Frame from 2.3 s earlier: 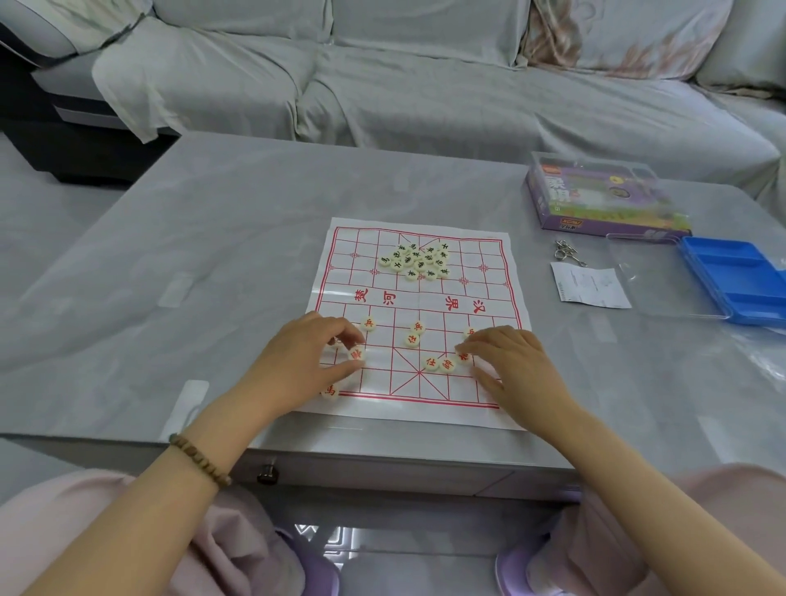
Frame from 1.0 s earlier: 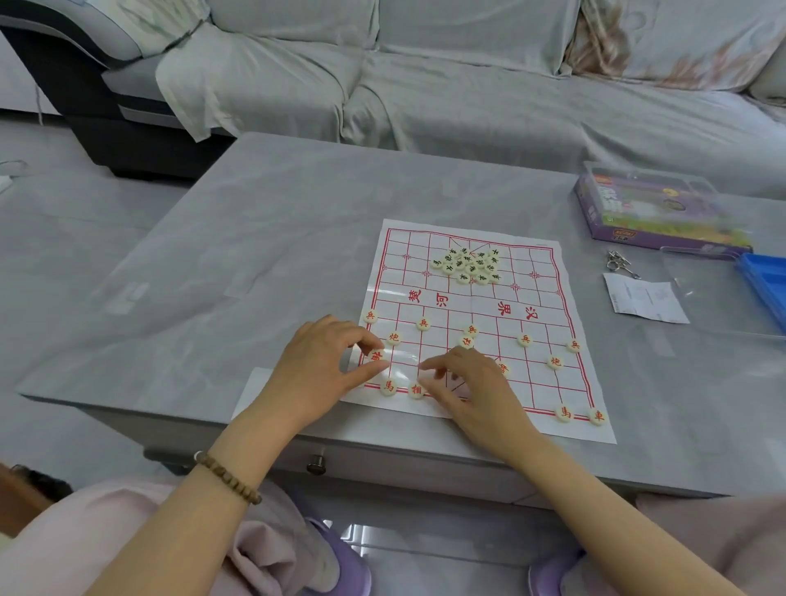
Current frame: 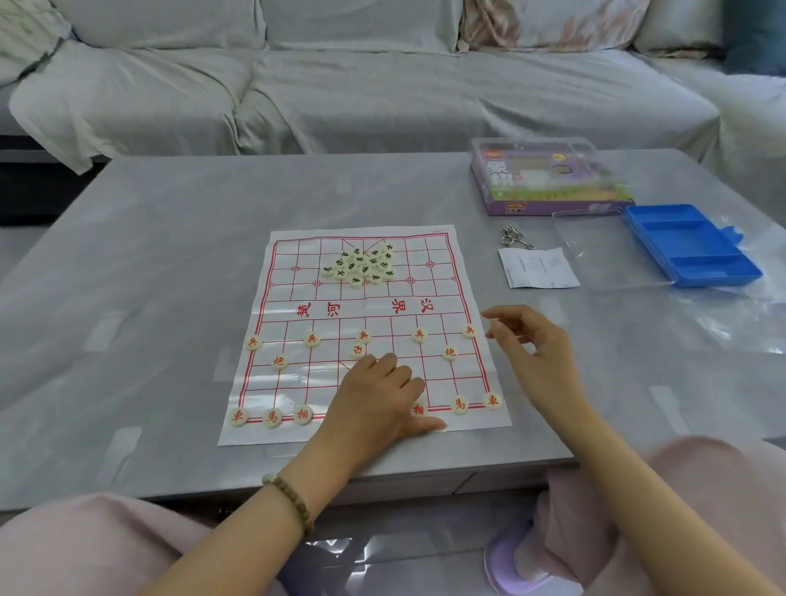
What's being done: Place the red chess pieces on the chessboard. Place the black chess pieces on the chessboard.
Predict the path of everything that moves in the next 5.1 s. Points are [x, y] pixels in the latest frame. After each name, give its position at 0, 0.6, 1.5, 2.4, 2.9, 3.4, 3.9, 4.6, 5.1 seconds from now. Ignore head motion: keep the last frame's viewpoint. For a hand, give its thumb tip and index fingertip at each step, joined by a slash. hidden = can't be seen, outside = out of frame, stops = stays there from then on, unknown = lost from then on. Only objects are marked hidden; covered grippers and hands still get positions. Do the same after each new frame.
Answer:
red advisor chess piece: hidden hidden [381, 370] [341, 411] stops
red advisor chess piece: [359, 350] [359, 350] [359, 350] [359, 350] [358, 350] [370, 376] [385, 404] [400, 409] [400, 409]
red general chess piece: [397, 372] [397, 372] [397, 372] [397, 372] [397, 372] [397, 372] [397, 372] [397, 372] [375, 392]
left hand: [449, 425]/[406, 406] [442, 406]/[434, 388] [356, 349]/[356, 325] [283, 352]/[285, 335] [297, 361]/[300, 345] [364, 383]/[361, 357] [402, 400]/[398, 377] [389, 386]/[390, 362] [330, 364]/[332, 345]
right hand: [492, 323]/[485, 314] [483, 326]/[474, 317] [370, 370]/[377, 348] [323, 412]/[330, 398] [363, 357]/[350, 332] [379, 417]/[356, 410] [463, 355]/[446, 350] [419, 369]/[408, 356] [365, 391]/[368, 374]

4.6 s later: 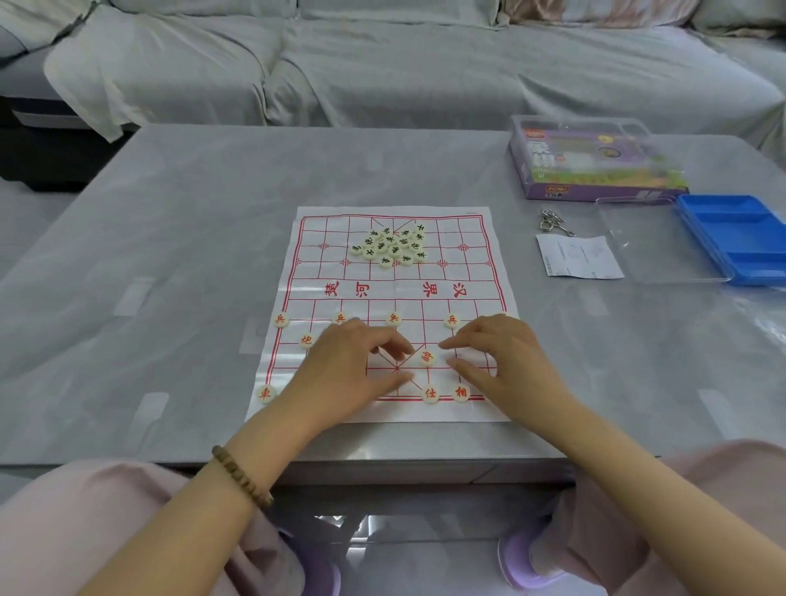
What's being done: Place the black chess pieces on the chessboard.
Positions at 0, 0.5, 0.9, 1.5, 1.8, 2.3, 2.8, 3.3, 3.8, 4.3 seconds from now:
red general chess piece: [427, 358] [402, 375] [398, 390] [395, 397] [393, 396] [392, 395] hidden hidden hidden hidden
black chariot chess piece: hidden hidden hidden hidden hidden [405, 261] [405, 261] [406, 255] [478, 222] [480, 218]
left hand: [418, 370]/[419, 345] [358, 343]/[360, 324] [376, 408]/[372, 370] [374, 400]/[374, 375] [374, 399]/[376, 374] [352, 293]/[353, 268] [398, 265]/[397, 212] [397, 261]/[396, 216] [425, 226]/[422, 208] [420, 215]/[420, 209]
right hand: [449, 355]/[437, 340] [391, 373]/[395, 356] [393, 388]/[389, 367] [388, 392]/[388, 372] [386, 393]/[385, 370] [442, 279]/[436, 253] [427, 250]/[426, 234] [403, 257]/[402, 246] [473, 225]/[482, 216] [477, 220]/[480, 213]

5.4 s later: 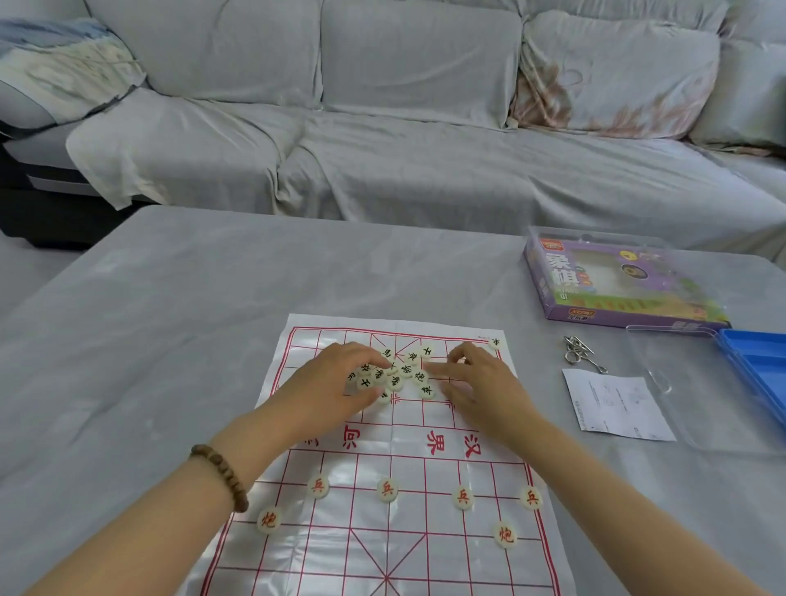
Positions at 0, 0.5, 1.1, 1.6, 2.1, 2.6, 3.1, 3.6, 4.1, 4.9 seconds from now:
black soldier chess piece: [426, 391] [492, 391] [505, 397] [512, 403] stops
black soldier chess piece: hidden [425, 390] [425, 390] [425, 390] [425, 390] [434, 390] [454, 399] stops
black cannon chess piece: hidden hidden hidden hidden [420, 376] [420, 376] [420, 376] [420, 376] [442, 357] [477, 380]
left hand: [384, 387]/[396, 362] [454, 394]/[457, 360] [474, 414]/[461, 349] [472, 415]/[460, 351] [418, 372]/[401, 327] [402, 375]/[400, 333] [399, 383]/[397, 342] [374, 402]/[362, 336] [398, 374]/[388, 326] [456, 414]/[451, 354]
right hand: [439, 376]/[421, 360] [484, 394]/[486, 368] [500, 400]/[497, 382] [510, 406]/[505, 390] [487, 401]/[489, 379] [423, 393]/[431, 380] [448, 404]/[449, 389] [435, 384]/[437, 365] [436, 363]/[436, 350] [465, 379]/[477, 366]

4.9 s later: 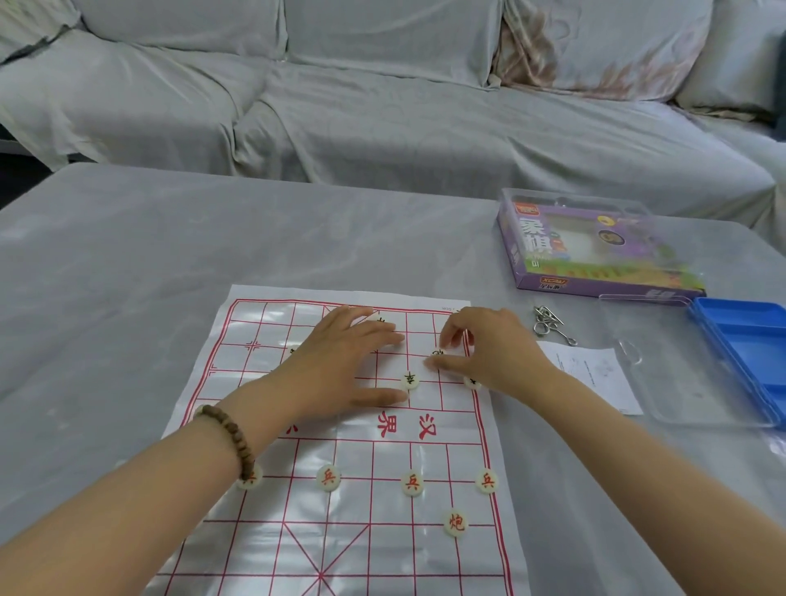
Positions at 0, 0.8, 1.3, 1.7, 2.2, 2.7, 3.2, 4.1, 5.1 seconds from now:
black soldier chess piece: hidden hidden hidden [365, 331] [274, 312] [248, 344] [222, 361] [218, 369] [218, 369]
left hand: [411, 393]/[410, 328] [332, 325]/[333, 291] [302, 355]/[311, 320] [283, 345]/[292, 312] [236, 336]/[238, 298] [212, 349]/[225, 313] [191, 346]/[218, 319] [189, 346]/[213, 320] [308, 368]/[307, 341]
right hand: [424, 356]/[439, 341] [425, 332]/[425, 319] [385, 337]/[360, 317] [362, 332]/[352, 321] [263, 316]/[261, 296] [238, 348]/[235, 327] [208, 364]/[218, 337] [195, 360]/[209, 332] [347, 347]/[345, 334]

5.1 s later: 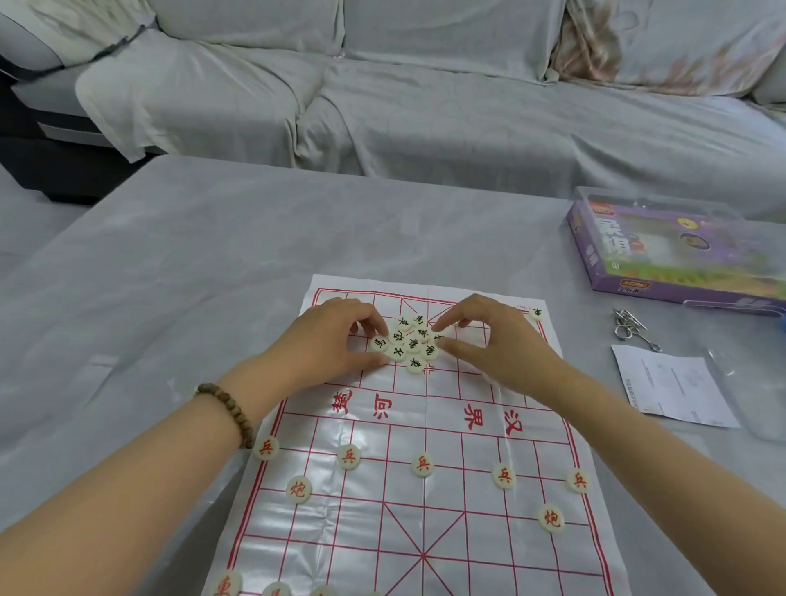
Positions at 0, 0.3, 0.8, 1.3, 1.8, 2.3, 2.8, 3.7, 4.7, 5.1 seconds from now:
black chariot chess piece: hidden hidden hidden [409, 324] [334, 303] [324, 289] stops
left hand: [394, 358]/[390, 332] [393, 357]/[391, 334] [400, 364]/[401, 334] [339, 297]/[348, 292] [292, 306]/[315, 290] [290, 297]/[310, 288] [285, 298]/[303, 286] [404, 346]/[397, 302] [407, 330]/[398, 298] [353, 287]/[354, 283]
right hand: [433, 339]/[430, 327] [402, 372]/[406, 353] [423, 350]/[423, 330] [399, 328]/[407, 313] [320, 305]/[328, 288] [317, 292]/[324, 282] [346, 264]/[345, 253] [452, 337]/[442, 318] [428, 319]/[430, 307] [427, 317]/[434, 310]

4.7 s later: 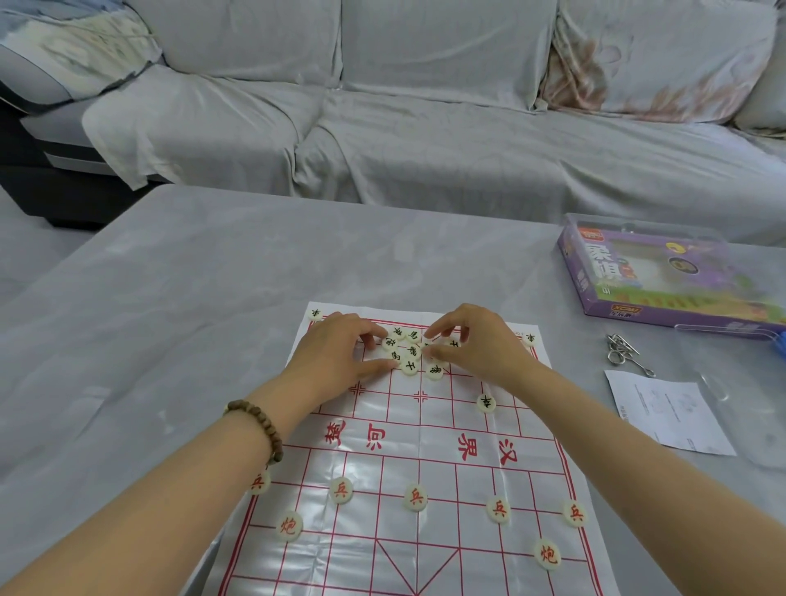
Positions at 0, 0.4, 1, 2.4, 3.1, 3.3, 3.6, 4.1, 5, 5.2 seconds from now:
black soldier chess piece: hidden [429, 347] [365, 392] [353, 390] stops
black soldier chess piece: [435, 370] [435, 370] [435, 370] [435, 370] [427, 389] [425, 394] stops
black cannon chess piece: hidden hidden hidden [408, 366] [408, 366] [408, 366] [408, 366] [409, 365] [381, 345] [345, 353]
left hand: [401, 358]/[391, 325] [346, 315]/[348, 311] [336, 412]/[330, 347] [353, 363]/[350, 333] [366, 392]/[364, 353] [370, 418]/[368, 359] [371, 411]/[368, 360] [357, 380]/[356, 348] [293, 340]/[313, 336] [287, 342]/[314, 338]
right hand: [421, 345]/[423, 333] [420, 343]/[428, 337] [352, 396]/[362, 366] [406, 328]/[398, 314] [396, 367]/[398, 351] [414, 399]/[418, 383] [417, 399]/[417, 380] [406, 361]/[407, 351] [371, 345]/[373, 337] [335, 353]/[340, 345]

